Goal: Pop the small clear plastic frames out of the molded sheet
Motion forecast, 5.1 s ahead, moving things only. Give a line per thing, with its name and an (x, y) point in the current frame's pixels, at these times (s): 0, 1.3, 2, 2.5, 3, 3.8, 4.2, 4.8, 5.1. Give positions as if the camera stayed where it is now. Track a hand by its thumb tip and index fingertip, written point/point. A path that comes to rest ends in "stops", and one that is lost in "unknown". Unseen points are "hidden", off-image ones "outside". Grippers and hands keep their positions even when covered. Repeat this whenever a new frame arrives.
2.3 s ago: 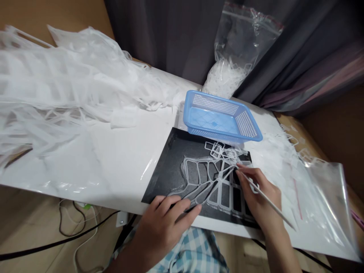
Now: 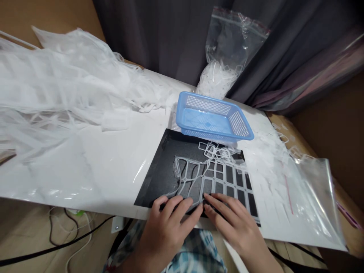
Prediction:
long metal tweezers: (233, 254) (248, 220) (252, 221) (256, 224) (249, 248) (280, 205) (271, 208) (255, 195) (247, 197)
left hand: (195, 215)/(202, 208) (193, 215)/(200, 207) (192, 212)/(204, 206) (192, 213)/(203, 209) (189, 212)/(203, 209) (188, 216)/(197, 214) (182, 227)/(181, 214) (212, 215)/(210, 194) (212, 210)/(207, 186)
right hand: (213, 217)/(204, 209) (211, 209)/(207, 209) (216, 210)/(212, 214) (220, 213)/(214, 215) (216, 207)/(208, 207) (241, 183)/(237, 181) (230, 191)/(227, 189) (220, 182)/(217, 179) (213, 186)/(210, 186)

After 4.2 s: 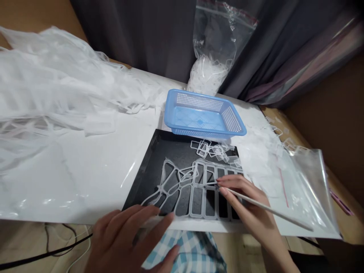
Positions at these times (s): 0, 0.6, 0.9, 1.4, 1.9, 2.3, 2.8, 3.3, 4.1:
long metal tweezers: (263, 206) (246, 194) (239, 196) (234, 195) (234, 209) (229, 217) (228, 187) (228, 218) (242, 173)
clear molded plastic frame sheet: (199, 188) (198, 185) (198, 185) (198, 185) (197, 183) (197, 183) (200, 186) (196, 182) (207, 187)
left hand: (171, 234)/(170, 219) (204, 217)/(202, 195) (203, 211)/(198, 187) (202, 210)/(199, 192) (202, 210)/(198, 194) (200, 211)/(197, 193) (202, 212)/(199, 195) (204, 209)/(200, 197) (206, 211)/(202, 195)
right hand: (222, 190)/(219, 188) (212, 182)/(208, 179) (205, 187)/(201, 186) (204, 188)/(199, 188) (204, 191)/(197, 193) (203, 192)/(195, 189) (204, 184)/(202, 187) (206, 192)/(200, 190) (216, 169)/(215, 174)

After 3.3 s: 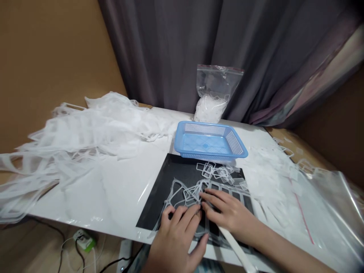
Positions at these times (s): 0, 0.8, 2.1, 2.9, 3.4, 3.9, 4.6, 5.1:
long metal tweezers: (232, 242) (242, 193) (233, 208) (282, 186) (258, 193) (230, 222) (241, 245) (239, 267)
clear molded plastic frame sheet: (201, 202) (210, 207) (206, 206) (213, 207) (210, 208) (206, 206) stops
left hand: (208, 231)/(205, 217) (209, 231)/(207, 215) (207, 230)/(206, 215) (207, 230)/(205, 217) (204, 243)/(206, 236) (201, 251)/(198, 239) stops
right hand: (210, 213)/(205, 211) (218, 189)/(217, 195) (210, 206)/(209, 210) (250, 168)/(246, 163) (226, 193)/(226, 197) (206, 229)/(209, 238) (208, 235)/(209, 245) (209, 241)/(206, 247)

